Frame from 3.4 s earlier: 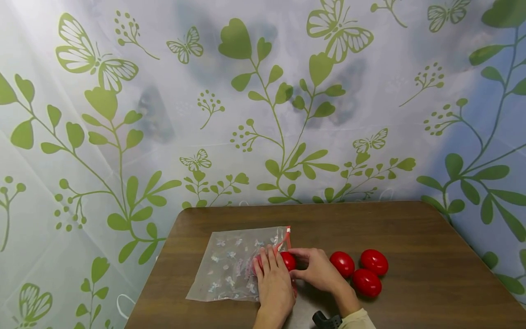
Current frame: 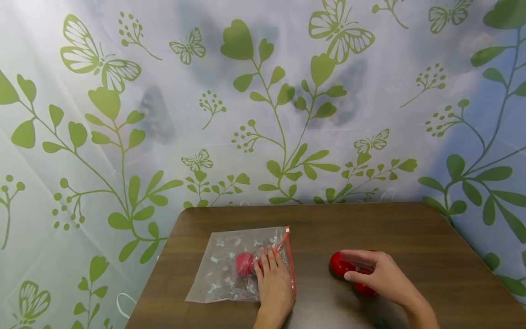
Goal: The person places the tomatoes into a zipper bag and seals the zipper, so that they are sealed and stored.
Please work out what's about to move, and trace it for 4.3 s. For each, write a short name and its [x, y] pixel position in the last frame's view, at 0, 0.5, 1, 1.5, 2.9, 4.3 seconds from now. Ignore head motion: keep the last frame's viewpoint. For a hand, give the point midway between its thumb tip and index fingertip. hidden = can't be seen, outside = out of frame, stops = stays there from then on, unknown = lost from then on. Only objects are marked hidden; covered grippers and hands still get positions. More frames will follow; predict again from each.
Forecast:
red tomato: [375, 262] [375, 262] [375, 262] [375, 262] [374, 261] [378, 252]
right hand: [348, 264] [382, 264] [402, 266] [402, 265] [386, 264] [389, 255]

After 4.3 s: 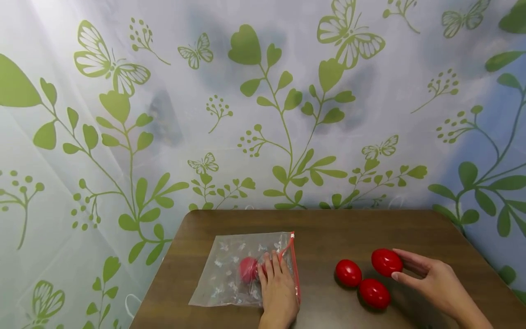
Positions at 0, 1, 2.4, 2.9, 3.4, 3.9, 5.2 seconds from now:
red tomato: [386, 262] [348, 258] [303, 259] [298, 263] [294, 266] [294, 267] [288, 270]
right hand: [397, 265] [357, 260] [311, 258] [304, 263] [300, 265] [298, 267] [290, 272]

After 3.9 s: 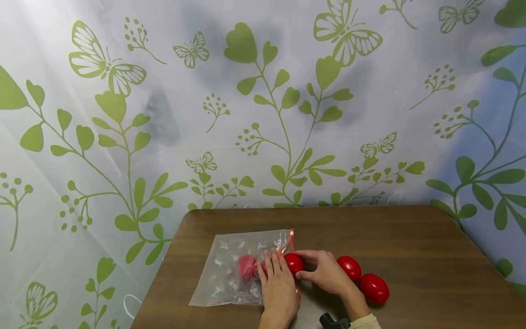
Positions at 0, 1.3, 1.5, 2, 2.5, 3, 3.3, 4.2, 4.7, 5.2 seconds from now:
right hand: [298, 265] [290, 270] [292, 270] [287, 271] [287, 272] [301, 266] [316, 263] [362, 267] [381, 273] [395, 280]

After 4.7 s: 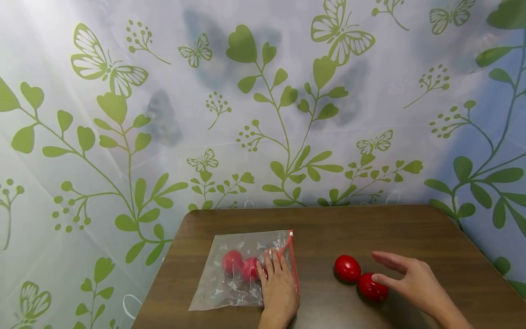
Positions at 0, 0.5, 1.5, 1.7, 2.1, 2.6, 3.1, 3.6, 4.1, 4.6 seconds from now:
red tomato: [372, 287] [372, 287] [373, 288] [373, 288] [372, 289] [374, 290] [370, 285] [354, 274] [334, 266] [317, 258]
right hand: [377, 267] [391, 274] [384, 284] [383, 284] [382, 287] [383, 288] [379, 284] [361, 273] [343, 265] [325, 256]

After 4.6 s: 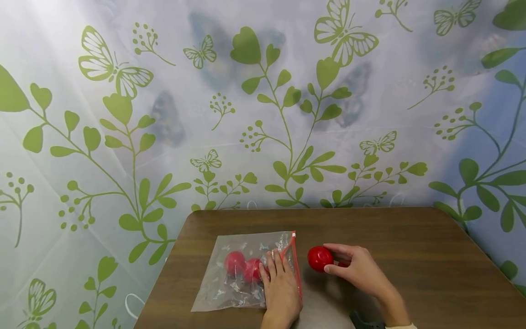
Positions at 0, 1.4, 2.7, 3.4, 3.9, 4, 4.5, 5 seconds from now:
red tomato: [320, 259] [295, 255] [288, 253] [273, 255] [267, 255] stops
right hand: [327, 257] [300, 256] [297, 255] [286, 256] [289, 257] [291, 257] [311, 254] [333, 253]

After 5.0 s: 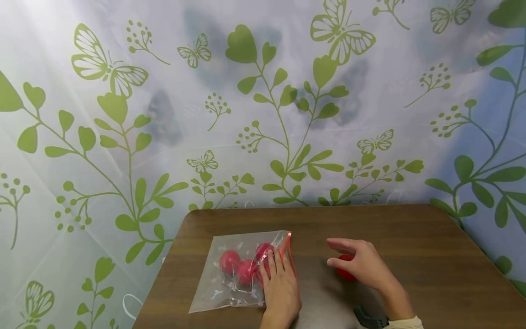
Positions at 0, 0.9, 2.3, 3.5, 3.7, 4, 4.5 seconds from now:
red tomato: [346, 268] [346, 268] [347, 268] [306, 260] [300, 261] [296, 261] [293, 262]
right hand: [331, 251] [365, 263] [355, 268] [312, 260] [306, 260] [301, 261] [298, 262]

